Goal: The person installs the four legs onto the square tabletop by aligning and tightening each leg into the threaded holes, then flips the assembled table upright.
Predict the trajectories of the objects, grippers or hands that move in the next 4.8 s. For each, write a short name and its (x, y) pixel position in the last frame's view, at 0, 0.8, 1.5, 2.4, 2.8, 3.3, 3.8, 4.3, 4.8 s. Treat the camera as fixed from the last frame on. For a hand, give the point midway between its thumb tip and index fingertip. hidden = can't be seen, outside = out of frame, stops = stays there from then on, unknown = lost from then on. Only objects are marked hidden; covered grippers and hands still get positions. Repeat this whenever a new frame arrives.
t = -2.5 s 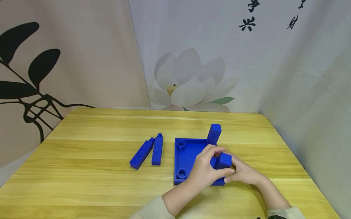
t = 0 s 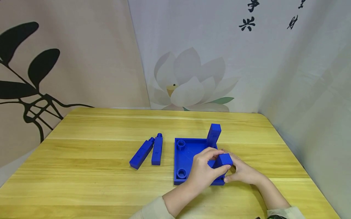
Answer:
left hand: (225, 160) (225, 159) (224, 160) (225, 161) (223, 160) (200, 154) (170, 149) (148, 148) (138, 152)

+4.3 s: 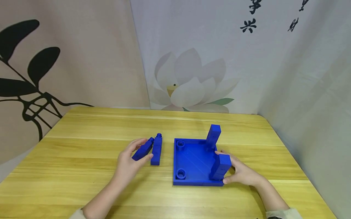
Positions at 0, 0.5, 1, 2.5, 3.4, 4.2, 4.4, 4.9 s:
blue square table leg: (141, 153) (141, 153) (141, 153) (136, 149) (146, 143) (164, 132) (168, 130) (176, 128)
left hand: (147, 148) (138, 152) (137, 155) (130, 152) (137, 145) (157, 127) (162, 124) (174, 118)

